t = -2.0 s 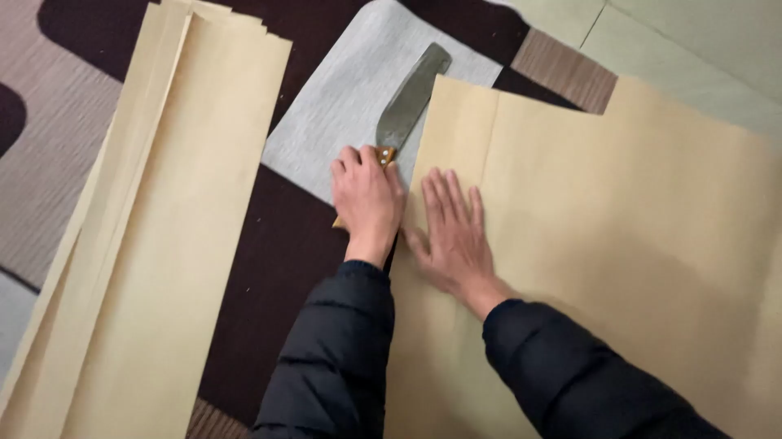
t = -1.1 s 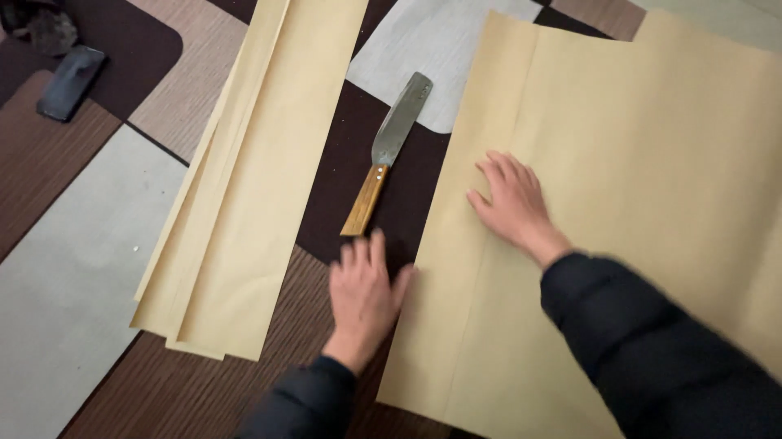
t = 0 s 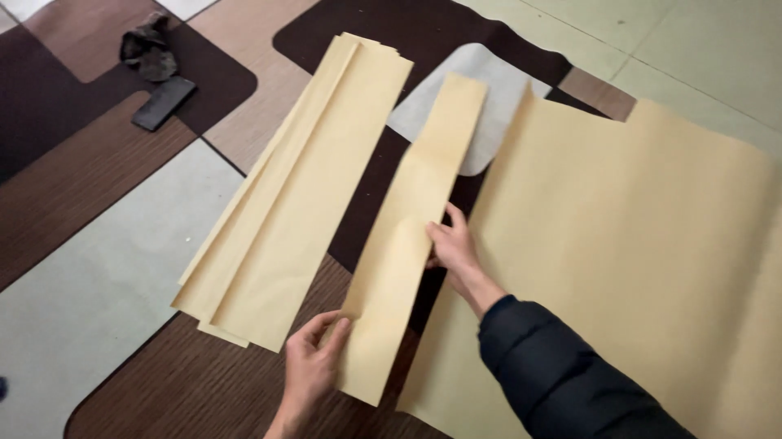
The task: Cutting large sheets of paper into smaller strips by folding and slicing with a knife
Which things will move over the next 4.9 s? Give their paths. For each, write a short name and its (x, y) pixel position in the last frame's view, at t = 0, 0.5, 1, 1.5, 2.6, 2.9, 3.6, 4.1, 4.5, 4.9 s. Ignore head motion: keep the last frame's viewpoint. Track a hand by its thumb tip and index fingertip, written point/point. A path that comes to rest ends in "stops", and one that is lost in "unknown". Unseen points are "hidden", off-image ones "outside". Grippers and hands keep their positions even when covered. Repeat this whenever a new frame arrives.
narrow tan paper strip: (409, 232) (340, 235) (324, 206) (326, 195) (364, 223) stops
large tan paper sheet: (617, 280) (617, 280) (617, 280) (617, 280) (618, 285) (620, 287) (608, 305) (604, 321) (604, 328) (601, 329)
left hand: (347, 326)/(347, 318) (261, 349)/(259, 346) (247, 305)/(244, 306) (258, 301)/(252, 301) (411, 327)/(414, 290) (433, 344)/(441, 306) (421, 351)/(435, 308) (416, 357)/(435, 317) stops
right hand: (431, 227)/(441, 206) (355, 245)/(372, 222) (346, 253)/(361, 233) (344, 260)/(356, 236) (468, 313)/(479, 277) (469, 305)/(486, 290) (459, 311)/(472, 319) (463, 324)/(475, 334) (470, 325)/(479, 335) (471, 325)/(480, 334)

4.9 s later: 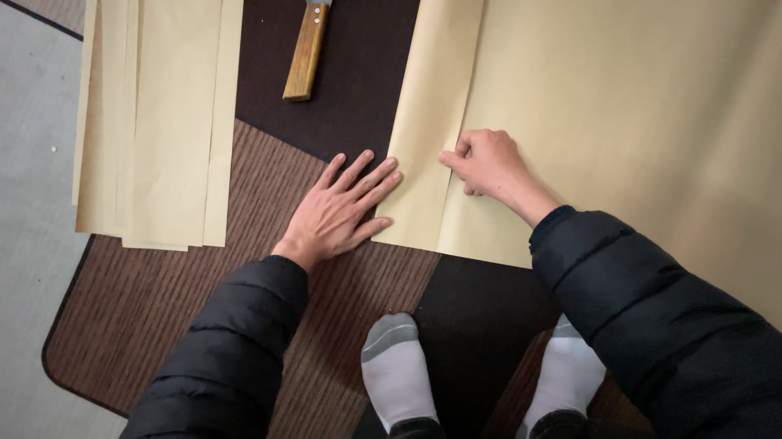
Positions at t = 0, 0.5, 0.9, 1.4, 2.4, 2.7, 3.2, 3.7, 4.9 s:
large tan paper sheet: (599, 122) (600, 125) (601, 122) (600, 111) (586, 79) (581, 80) (582, 81) (584, 86) (604, 69)
left hand: (389, 223)/(398, 173) (389, 224)/(399, 175) (388, 225)/(398, 175) (390, 228)/(398, 178) (383, 234)/(391, 189) (383, 234)/(391, 189) (384, 237)/(393, 193) (378, 192)/(400, 159) (380, 215)/(393, 180)
right hand: (448, 162)/(460, 169) (449, 162)/(460, 170) (447, 166)/(460, 173) (442, 169)/(457, 178) (394, 195)/(379, 172) (403, 153)/(387, 131) (408, 167)/(391, 143) (403, 159)/(390, 119) (398, 173)/(380, 144)

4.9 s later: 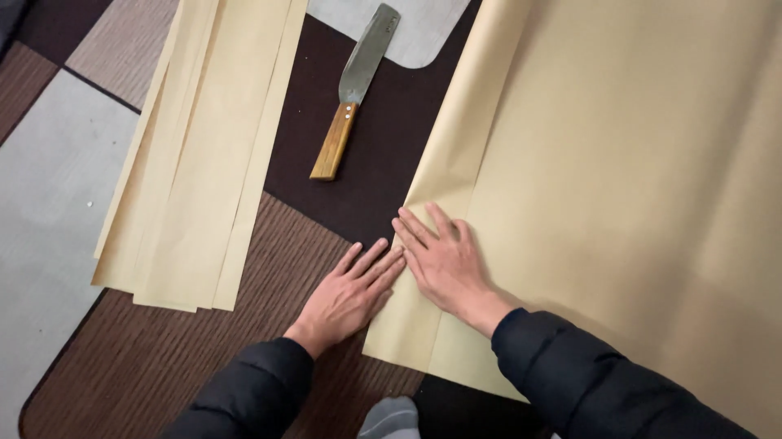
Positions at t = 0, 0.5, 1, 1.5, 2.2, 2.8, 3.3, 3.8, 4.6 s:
large tan paper sheet: (601, 189) (590, 172) (593, 166) (597, 156) (619, 144) (616, 97) (608, 109) (614, 97) (623, 61)
left hand: (387, 290)/(402, 258) (389, 294)/(400, 255) (389, 291)/(401, 253) (385, 297)/(397, 258) (431, 177)/(443, 140) (430, 170)/(436, 136) (429, 171)/(436, 136) (430, 173)/(436, 140) (430, 182)/(437, 146)
right hand: (407, 251)/(393, 222) (427, 178)/(418, 148) (414, 225)/(408, 189) (438, 139)/(425, 112) (448, 109)/(436, 84) (466, 51)/(456, 23) (439, 94)/(443, 61) (461, 26)/outside outside

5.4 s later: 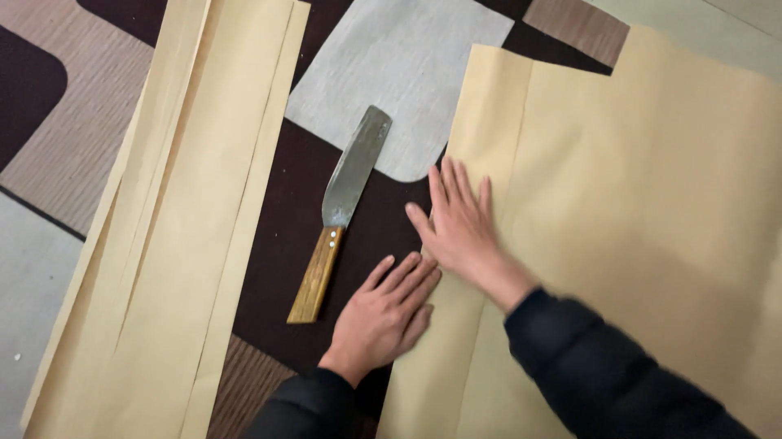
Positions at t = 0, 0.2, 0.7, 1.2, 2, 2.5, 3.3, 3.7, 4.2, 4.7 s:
knife with wooden handle: (337, 215) (337, 215) (337, 215) (337, 215) (337, 215) (336, 292) outside outside outside outside
large tan paper sheet: (611, 250) (615, 261) (622, 289) (628, 307) (634, 413) stops
left hand: (429, 308)/(436, 267) (430, 304)/(440, 270) (408, 372)/(419, 330) (398, 371)/(409, 331) (375, 332)/(370, 315) (333, 347)/(317, 321) outside outside outside outside
right hand: (414, 209)/(438, 168) (429, 281)/(447, 239) (434, 276)/(446, 234) (418, 308)/(424, 260) (417, 331)/(420, 285) (417, 331)/(420, 286) (418, 329)/(424, 281) (419, 329)/(425, 280) (419, 333)/(425, 285) (417, 338)/(428, 285)

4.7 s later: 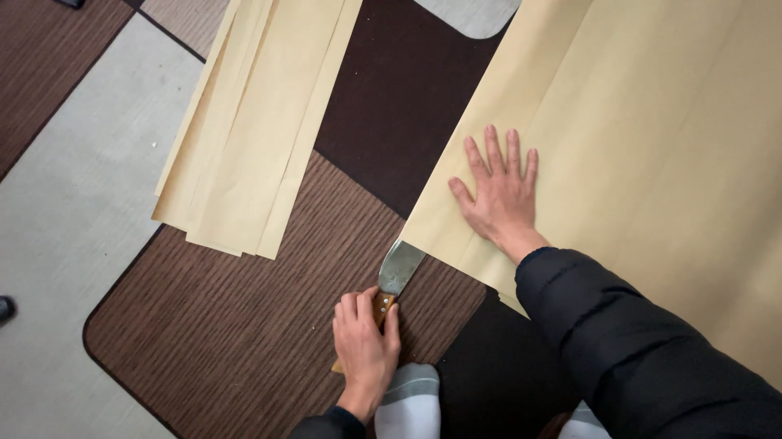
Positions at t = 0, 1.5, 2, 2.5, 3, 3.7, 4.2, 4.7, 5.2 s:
knife with wooden handle: (392, 280) (387, 286) (388, 296) (388, 289) (391, 281) (393, 252) (399, 220) stops
left hand: (393, 310)/(377, 291) (388, 314)/(371, 296) (389, 326)/(371, 307) (388, 318)/(371, 298) (390, 310)/(373, 290) (390, 280)/(375, 261) (399, 249)/(382, 229) (437, 255)/(434, 228) (432, 255)/(427, 224)
right hand: (453, 180)/(472, 138) (454, 181)/(471, 139) (451, 195)/(466, 149) (449, 196)/(464, 151) (448, 208)/(462, 159) (446, 210)/(469, 159) (444, 213)/(466, 162) (456, 198)/(465, 160) (467, 81)/(483, 37)

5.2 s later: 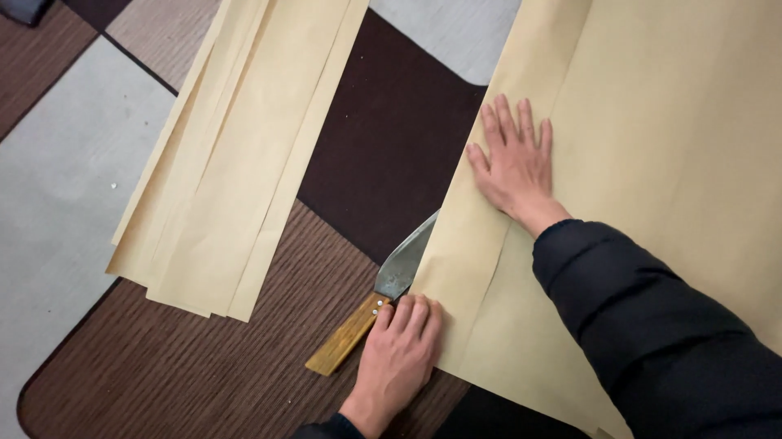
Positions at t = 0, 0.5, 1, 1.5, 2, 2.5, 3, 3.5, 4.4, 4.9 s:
knife with wooden handle: (392, 282) (390, 290) (393, 288) (405, 257) (417, 218) (427, 187) (433, 161) (433, 161) (429, 176) (436, 166)
left hand: (435, 332)/(430, 297) (385, 322)/(367, 296) (390, 319)/(371, 296) (400, 286)/(384, 265) (409, 247)/(394, 226) (424, 215)/(407, 196) (456, 205)/(456, 185) (472, 220)/(473, 189) (424, 201)/(408, 176) (431, 191)/(416, 169)
right hand: (473, 147)/(489, 105) (472, 150)/(488, 108) (475, 148)/(488, 107) (477, 146)/(497, 104) (477, 147)/(505, 104) (472, 151)/(504, 106) (473, 150)/(500, 108) (495, 84)/(511, 48) (508, 59)/(519, 26) (509, 61)/(527, 25)

